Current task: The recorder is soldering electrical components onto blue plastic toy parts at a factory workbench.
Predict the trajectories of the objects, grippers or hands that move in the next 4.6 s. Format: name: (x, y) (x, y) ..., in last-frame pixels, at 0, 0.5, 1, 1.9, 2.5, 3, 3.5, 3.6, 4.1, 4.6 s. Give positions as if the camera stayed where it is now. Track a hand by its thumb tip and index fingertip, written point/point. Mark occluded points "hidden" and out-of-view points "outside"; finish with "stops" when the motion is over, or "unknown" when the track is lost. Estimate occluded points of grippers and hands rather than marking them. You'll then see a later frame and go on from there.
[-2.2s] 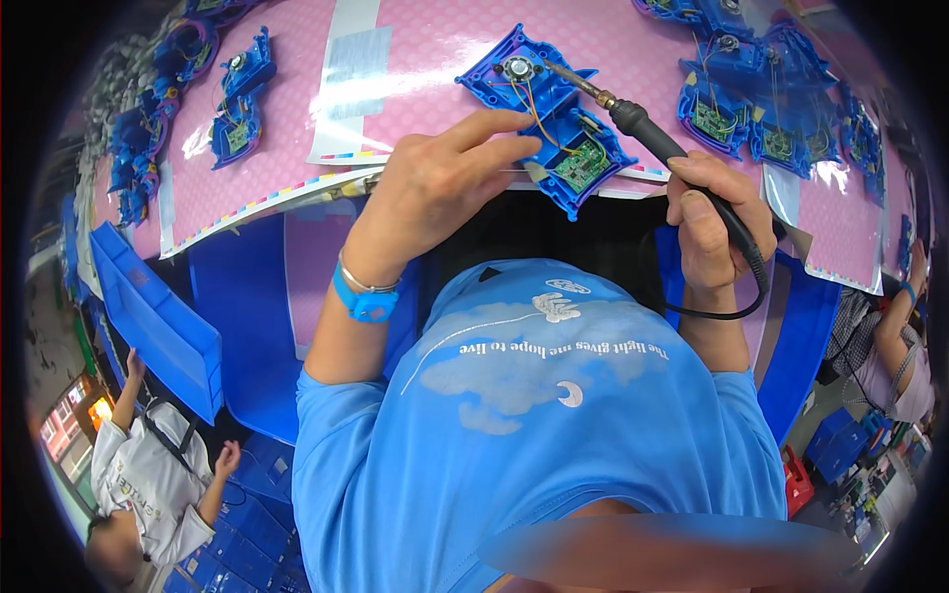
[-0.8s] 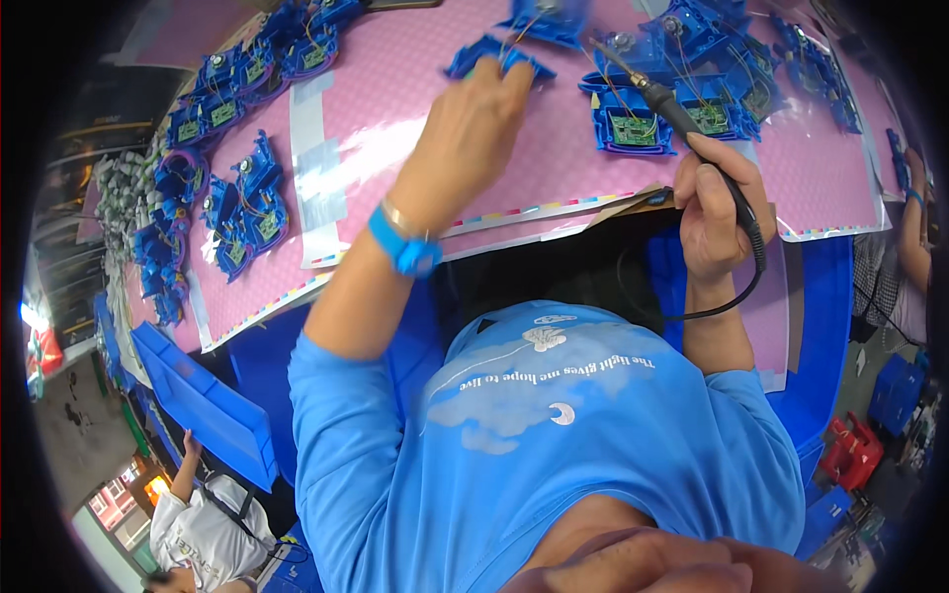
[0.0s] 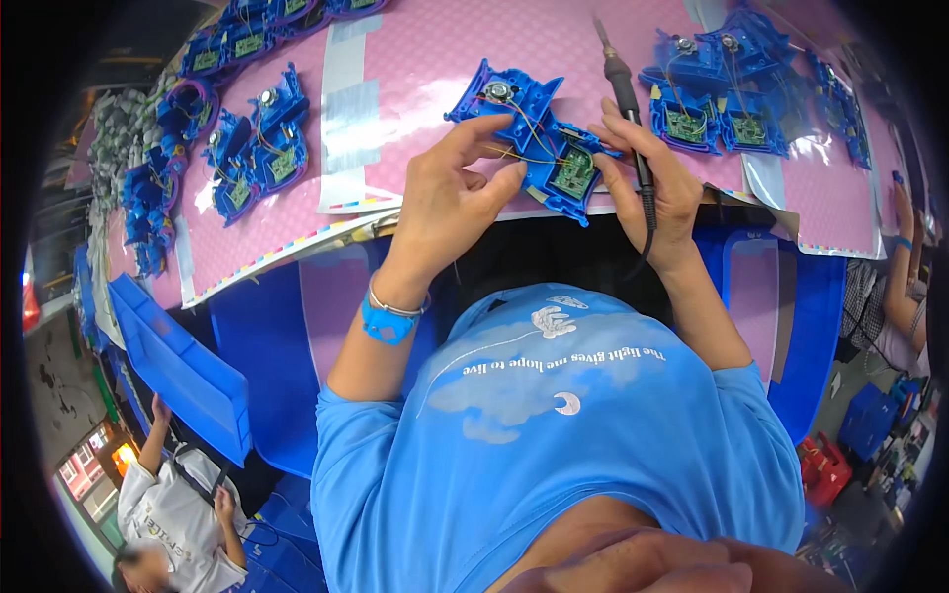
black soldering iron: (627, 104) (612, 109) (630, 110) (575, 160) (577, 156) (565, 155) (553, 154) stops
blue toy shell with circuit board: (534, 141) (527, 145) stops
thin silver solder wire: hidden hidden (432, 261) (464, 135) (454, 133) (452, 135) (463, 154) (465, 158) (476, 177) (476, 161)
left hand: (524, 168)/(515, 134) (488, 131)/(490, 114) (421, 184)/(427, 144) (463, 140)/(447, 106) (443, 144)/(427, 108) (444, 144)/(427, 107) (434, 150)/(412, 106) (432, 156)/(421, 117) (466, 157)/(468, 142) (465, 156)/(464, 143)
right hand: (604, 159)/(610, 118) (590, 163)/(596, 132) (619, 167)/(624, 141) (616, 214)/(599, 179) (622, 212)/(606, 183) unknown

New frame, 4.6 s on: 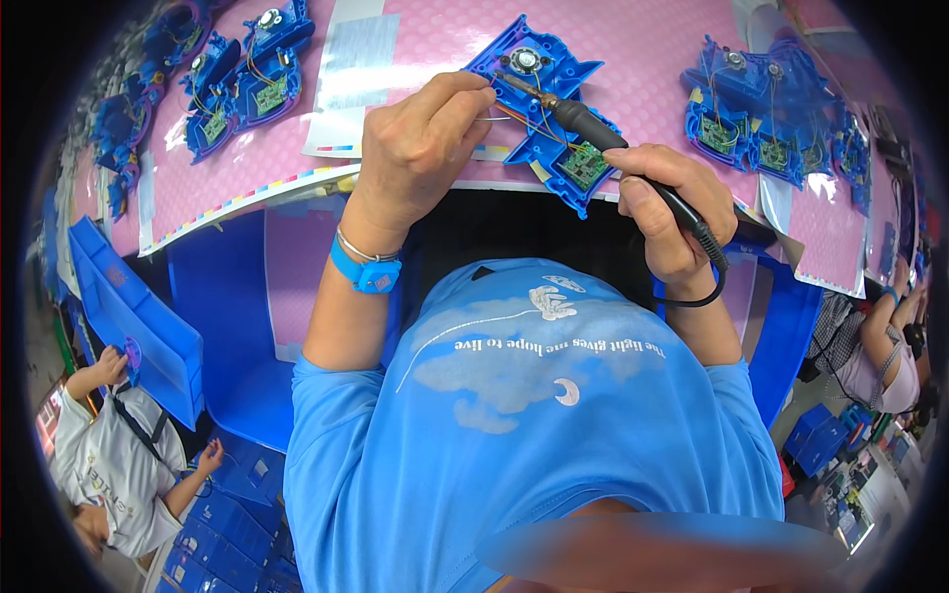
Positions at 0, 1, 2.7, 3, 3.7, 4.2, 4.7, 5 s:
black soldering iron: (593, 129) (605, 130) (618, 136) (626, 137) (633, 137) (696, 134) (718, 154) (765, 159)
blue toy shell with circuit board: (547, 116) (549, 114) (548, 114) (545, 115) (546, 115) (559, 100) (291, 51) (258, 56)
thin silver solder wire: (495, 120) (492, 115) (520, 132) (522, 125) (518, 123) hidden hidden hidden
left hand: (482, 113)/(488, 99) (482, 109)/(488, 98) (510, 116)/(511, 101) (511, 120)/(509, 104) (510, 119)/(514, 95) (504, 132)/(545, 108) (253, 60)/(271, 42) (269, 49)/(302, 24)
right hand: (632, 186)/(615, 152) (643, 193)/(628, 155) (654, 195)/(642, 159) (657, 201)/(650, 168) (663, 200)/(656, 166) (728, 202)/(720, 158) (738, 218)/(734, 181) (767, 214)/(769, 181)

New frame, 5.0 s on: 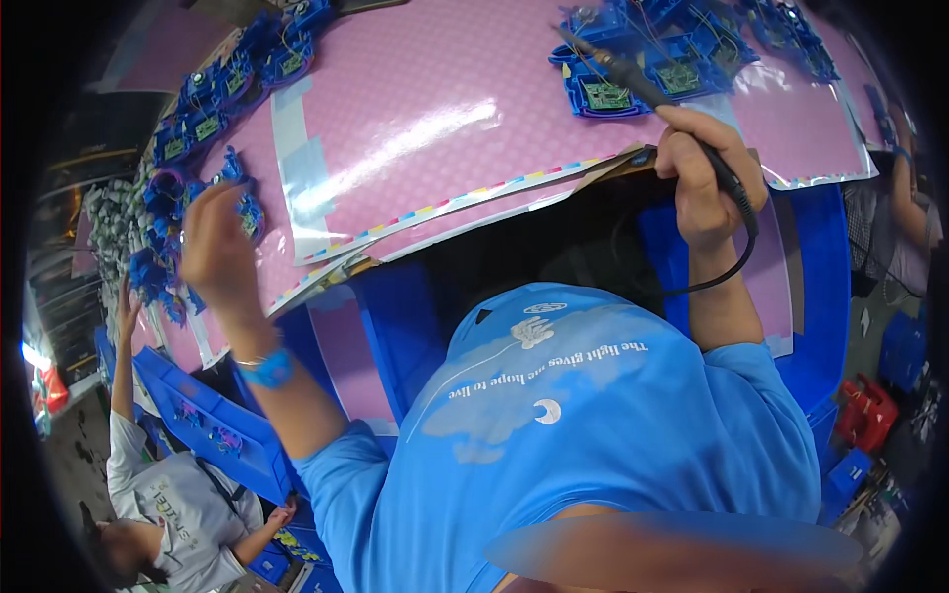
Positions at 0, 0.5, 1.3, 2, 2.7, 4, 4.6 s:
black soldering iron: (644, 89) (699, 78) (534, 104) (533, 111) (498, 177) (481, 163) (484, 163)
blue toy shell with circuit board: (601, 71) (586, 67) (457, 169) (451, 168) (448, 173) stops
thin silver solder wire: hidden (547, 63) (454, 277) (428, 280) (431, 301) (420, 305) (427, 299)
left hand: (233, 210)/(245, 185) (541, 75)/(556, 53) (432, 193)/(419, 174) (375, 212)/(372, 177) (397, 178)/(381, 151) (388, 182)/(363, 156) (393, 178)/(368, 150)
right hand: (678, 141)/(662, 106) (720, 132)/(710, 100) (536, 163)/(521, 137) (557, 175)/(539, 152) (548, 220)/(523, 193) (538, 188)/(510, 167) (536, 192)/(514, 172)

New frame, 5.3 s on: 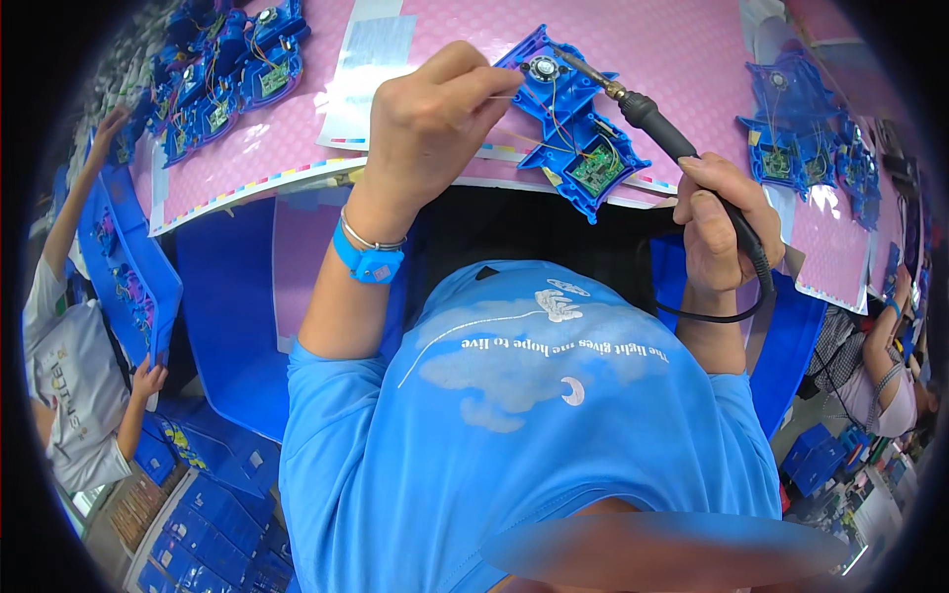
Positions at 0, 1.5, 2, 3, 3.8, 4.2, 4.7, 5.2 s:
black soldering iron: (660, 130) (617, 139) (629, 139) (635, 140) (647, 142) (657, 147) (635, 143) (641, 143)
thin silver solder wire: (503, 96) hidden hidden (526, 153) (519, 146) (520, 151) stops
left hand: (508, 93)/(514, 81) (498, 114)/(504, 104) (502, 141)/(518, 126) (529, 123)/(540, 102) (526, 118)/(535, 100) (505, 120)/(523, 111) (530, 125)/(538, 102) (530, 124)/(538, 100)
right hand: (694, 202)/(685, 153) (658, 197)/(643, 161) (667, 202)/(653, 164) (670, 198)/(659, 168) (681, 204)/(671, 170) (691, 205)/(682, 174) (671, 201)/(660, 169) (676, 204)/(667, 171)

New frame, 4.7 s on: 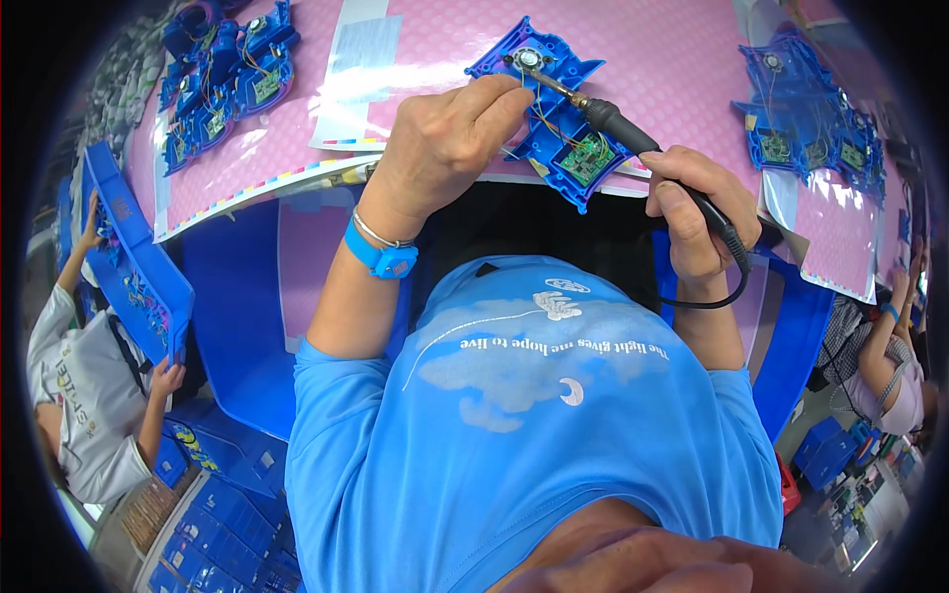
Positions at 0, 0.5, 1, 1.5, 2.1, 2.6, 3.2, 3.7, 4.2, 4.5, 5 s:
black soldering iron: (623, 130) (629, 130) (638, 132) (639, 131) (651, 132) (712, 149) (835, 155) (869, 170) (859, 148) (827, 118) (771, 85)
blue toy shell with circuit board: (553, 114) (552, 114) (551, 115) (550, 114) (550, 113) (446, 70) (375, 48) (322, 38) stops
blue toy shell with circuit board: (774, 107) (774, 107) (774, 107) (774, 107) (774, 107) (774, 107) (774, 107) (774, 107) (732, 97) (629, 102) (509, 96)
blue toy shell with circuit board: hidden hidden hidden hidden hidden hidden hidden (802, 119) (802, 119) (669, 109) (625, 81)
blue toy shell with purple rim: hidden hidden hidden hidden hidden hidden hidden (823, 117) (798, 97) (723, 66) (692, 46)
blue toy shell with circuit board: hidden hidden hidden hidden hidden hidden hidden (853, 150) (827, 145) (776, 120) (763, 109)
left hand: (519, 119)/(525, 95) (519, 118)/(524, 93) (515, 116)/(523, 92) (519, 105)/(523, 91) (486, 138)/(506, 116) (393, 66)/(423, 54) outside (714, 94)/(769, 103) (692, 80)/(738, 88) (582, 96)/(622, 90) (472, 104)/(504, 67)
right hand: (663, 189)/(651, 156) (668, 191)/(658, 158) (675, 190)/(664, 158) (679, 189)/(666, 157) (690, 196)/(680, 160) (737, 212)/(734, 172) (818, 170)/(824, 150) (872, 150)/(881, 150) (840, 126)/(861, 120) (794, 109)/(822, 96) (728, 162)/(752, 136)

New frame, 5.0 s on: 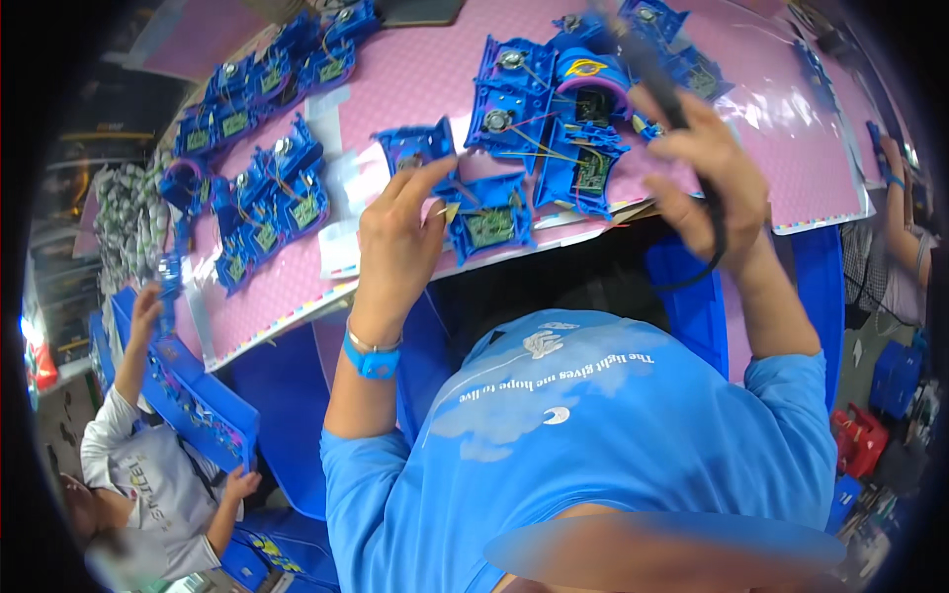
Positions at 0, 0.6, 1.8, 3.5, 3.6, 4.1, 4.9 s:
black soldering iron: (655, 82) (521, 157) (444, 172) (486, 206) (483, 206) (467, 207) (472, 205)
blue toy shell with circuit board: (460, 193) (461, 179) (431, 216) stops
blue toy shell with circuit board: (682, 96) (652, 95) stops
thin silver solder wire: hidden hidden (440, 245) (391, 207) (391, 207) (394, 207) (414, 253)
left hand: (437, 206)/(449, 168) (440, 202)/(452, 177) (438, 248)/(428, 202) (392, 218)/(380, 217) (392, 218)/(381, 218) (395, 220)/(385, 219) (403, 241)/(398, 227)
right hand: (650, 174)/(656, 142) (544, 211)/(526, 204) (471, 244)/(463, 219) (544, 245)/(521, 220) (540, 244)/(517, 219) (520, 237)/(497, 215) (524, 242)/(503, 220)

